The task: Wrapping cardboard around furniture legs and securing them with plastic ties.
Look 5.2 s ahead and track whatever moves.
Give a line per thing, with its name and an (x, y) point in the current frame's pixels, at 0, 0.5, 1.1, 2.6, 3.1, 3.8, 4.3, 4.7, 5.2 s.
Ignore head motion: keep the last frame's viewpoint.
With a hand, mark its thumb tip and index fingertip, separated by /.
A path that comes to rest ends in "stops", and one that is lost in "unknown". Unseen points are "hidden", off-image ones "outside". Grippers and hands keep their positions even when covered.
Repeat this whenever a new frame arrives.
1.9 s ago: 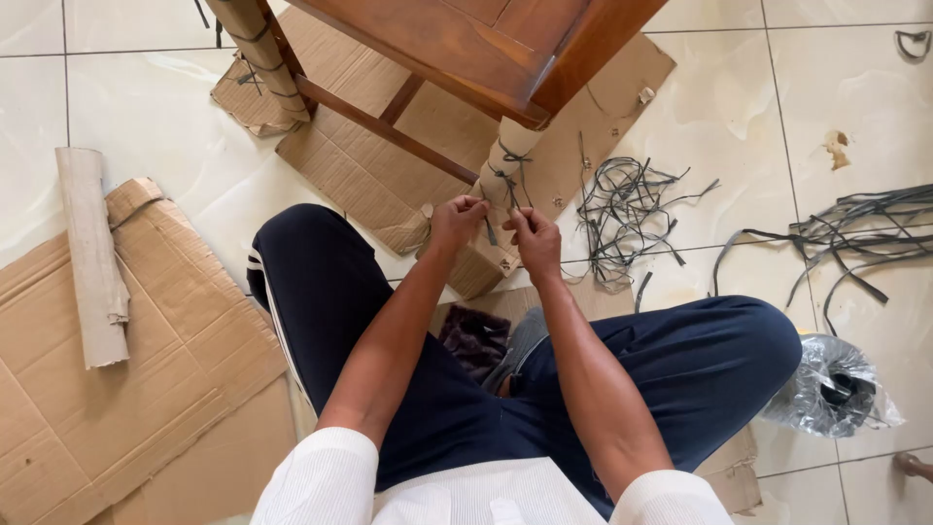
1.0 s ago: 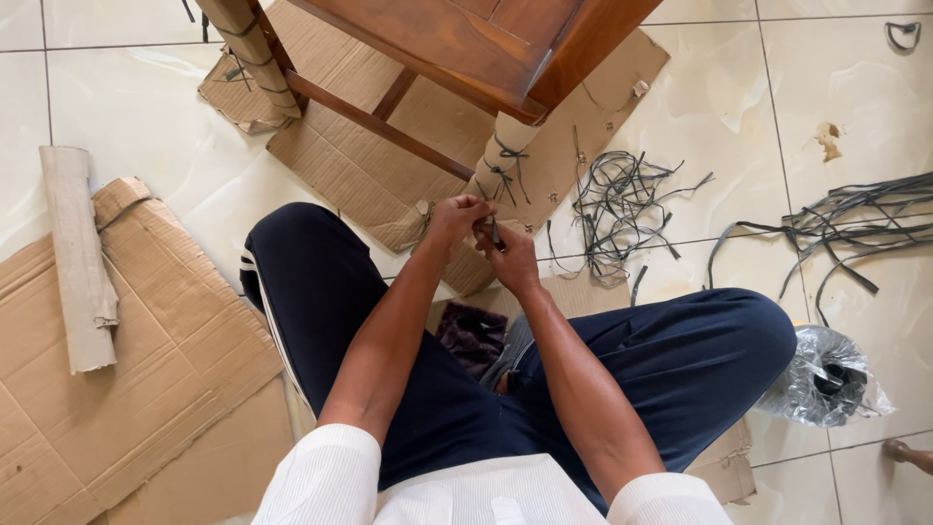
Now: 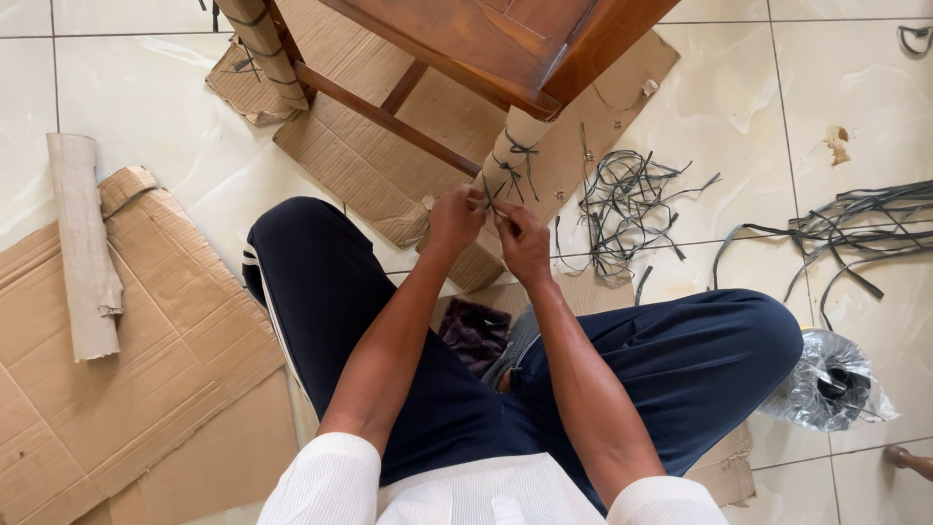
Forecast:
left hand: (483, 208)/(479, 196) (480, 204)/(474, 207) (482, 190)/(488, 191) (481, 208)/(472, 209) (466, 206)/(460, 207) (476, 211)/(484, 192) (491, 207)/(487, 209) (501, 203)/(495, 203) (495, 191)/(490, 192)
right hand: (498, 217)/(495, 201) (493, 213)/(490, 202) (492, 204)/(494, 201) (516, 191)/(523, 189) (518, 181)/(531, 182) (506, 204)/(504, 196) (503, 204)/(502, 193) stops

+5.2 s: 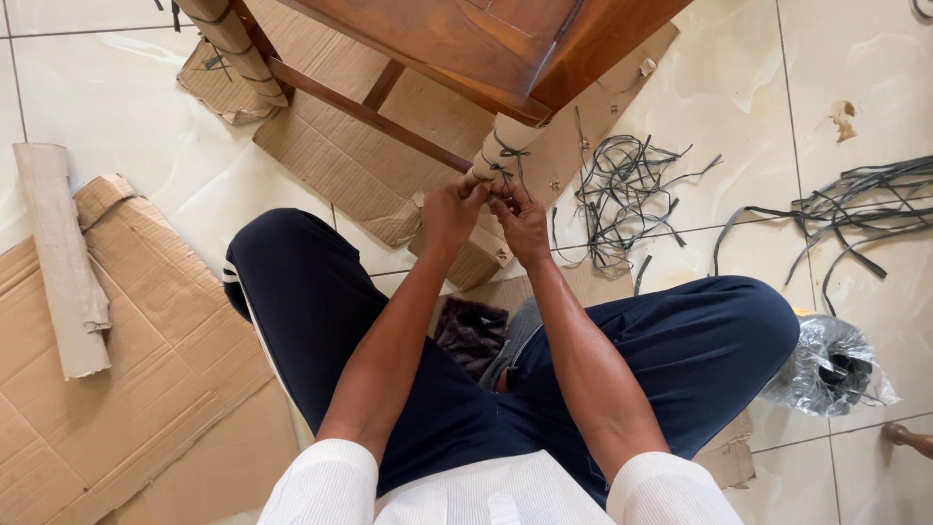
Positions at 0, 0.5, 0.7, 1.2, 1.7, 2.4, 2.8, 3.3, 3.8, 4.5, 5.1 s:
left hand: (484, 185)/(480, 186) (483, 186)/(482, 183) (483, 188)/(482, 181) (485, 193)/(481, 193) (485, 200)/(481, 197) (477, 188)/(475, 188) (474, 184)/(471, 185) (486, 185)/(481, 182) (490, 189)/(490, 181) (538, 226)/(537, 222) (540, 242)/(536, 238)
right hand: (489, 199)/(491, 192) (494, 200)/(485, 194) (499, 197)/(491, 193) (496, 197)/(492, 191) (496, 201)/(492, 190) (492, 201)/(493, 200) (496, 199)/(498, 205) (495, 205)/(494, 209) (494, 209)/(492, 216) (535, 247)/(545, 245) (579, 227)/(585, 222)

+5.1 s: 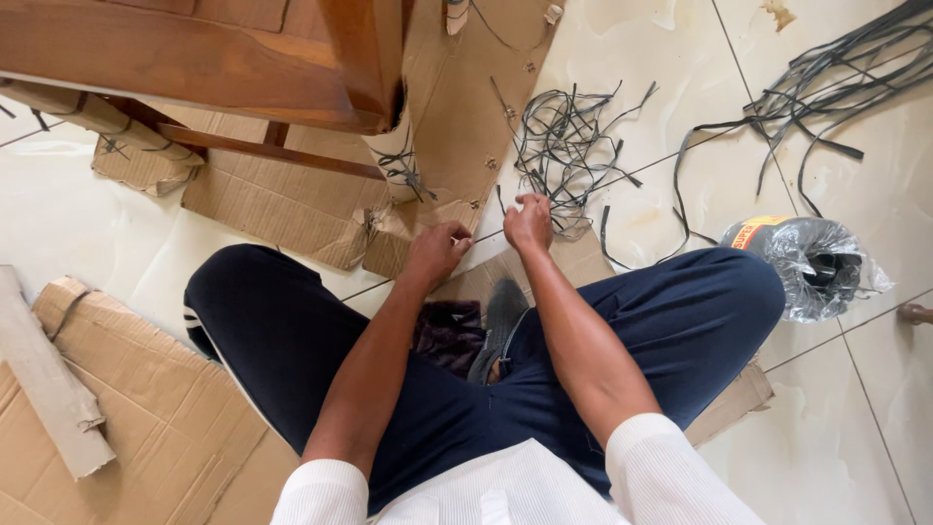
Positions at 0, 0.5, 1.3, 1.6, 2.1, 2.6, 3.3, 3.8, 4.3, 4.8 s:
thin dark plastic tie: (506, 106) (506, 106) (487, 155) (480, 170) (437, 177) (404, 203) (404, 210) (413, 217) (412, 229) (414, 236)
left hand: (469, 242)/(466, 238) (453, 244)/(450, 241) (450, 246)/(446, 242) (426, 237)/(422, 232) (355, 225)/(347, 215) (375, 233)/(347, 200) (349, 228)/(351, 226) (372, 240)/(372, 234) (396, 235)/(396, 232) (404, 231)/(405, 232)
right hand: (511, 208)/(518, 200) (527, 178)/(532, 172) (486, 186)/(488, 183) (471, 179)/(471, 171) (424, 184)/(419, 180) (369, 195)/(367, 190) (384, 186)/(387, 187) (417, 214)/(421, 212) (401, 255)/(404, 253) (399, 269)/(398, 262)

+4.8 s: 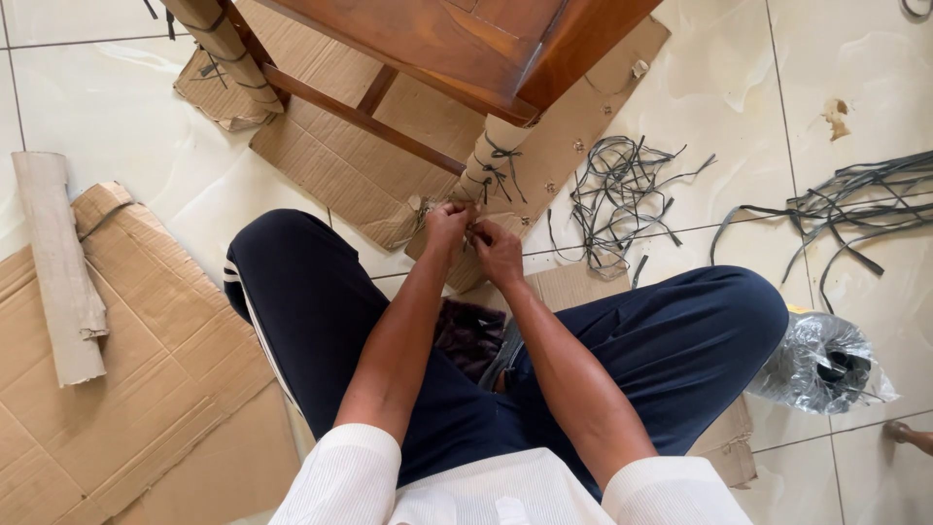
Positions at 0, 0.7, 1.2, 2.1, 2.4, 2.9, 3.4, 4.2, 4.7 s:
thin dark plastic tie: (471, 220) (478, 212) (477, 212) (478, 208) (475, 210) (476, 209) (479, 203) (480, 205) (472, 208)
left hand: (477, 206)/(475, 209) (479, 218)/(478, 217) (476, 220)/(469, 219) (458, 194)/(477, 207) (460, 194)/(474, 205) (475, 211)/(468, 209) (463, 212)/(459, 207) (457, 209)/(455, 205) (463, 218)/(469, 216)
right hand: (471, 234)/(471, 229) (480, 205)/(486, 208) (485, 213)/(479, 204) (484, 206)/(489, 203) (482, 210)/(481, 205) (484, 213)/(484, 205) (502, 199)/(509, 199) (503, 203)/(510, 200) (481, 214)/(477, 207)

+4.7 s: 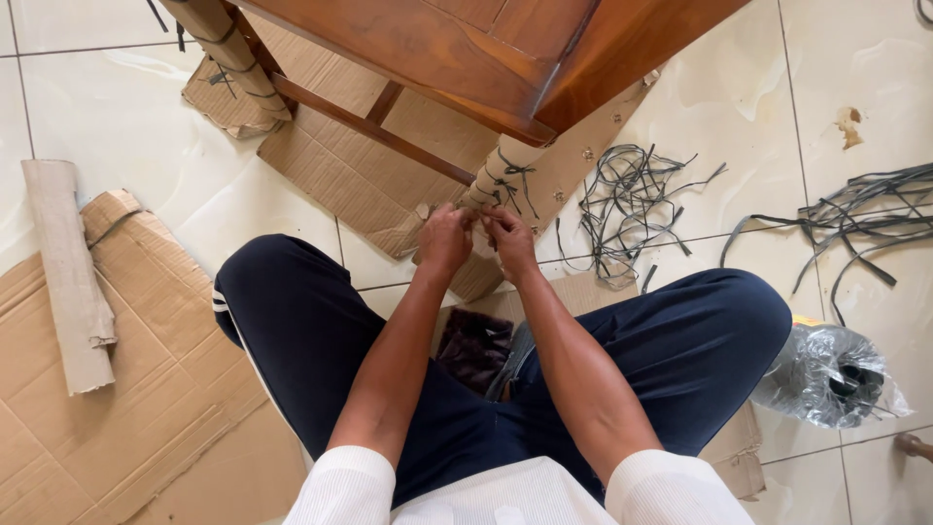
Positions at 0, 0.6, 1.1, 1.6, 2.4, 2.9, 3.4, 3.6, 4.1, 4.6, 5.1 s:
left hand: (468, 221)/(475, 220) (455, 191)/(473, 206) (479, 206)/(482, 207) (476, 202)/(474, 207) (473, 201)/(477, 212) (477, 209)/(480, 206) (474, 209)/(478, 211) (476, 207)/(479, 213) (469, 199)/(472, 206) (475, 208)/(482, 212) (482, 209)/(484, 206)
right hand: (487, 217)/(482, 209) (488, 214)/(491, 208) (487, 215)/(489, 208) (490, 209)/(486, 209) (484, 213)/(484, 205) (484, 210)/(482, 209) (484, 211)/(483, 207) (488, 210)/(484, 207) (491, 212)/(498, 211) (493, 216)/(499, 216) (490, 228)/(497, 232)

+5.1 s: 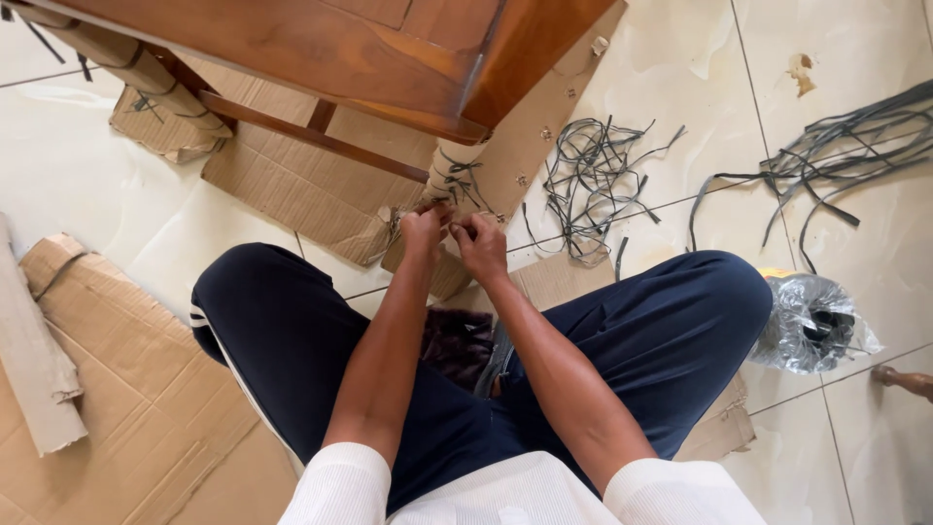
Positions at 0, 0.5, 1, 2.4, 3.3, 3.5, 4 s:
thin dark plastic tie: (450, 217) (466, 219) (466, 208) (467, 202) (461, 200) (457, 198) (441, 212)
short dark plastic tie: (531, 230) (531, 230) (531, 230) (529, 214) (519, 228) (487, 235) (501, 197)
left hand: (443, 205)/(445, 202) (469, 220)/(455, 222) (483, 231)/(479, 226) (494, 241)/(488, 238) (474, 216)/(477, 224) (458, 208)/(469, 212) (418, 203)/(436, 212)
right hand: (452, 226)/(461, 228) (484, 240)/(489, 238) (482, 260)/(475, 257) (513, 242)/(526, 230) (486, 239)/(490, 239) (491, 233)/(491, 237) (531, 189)/(534, 188)

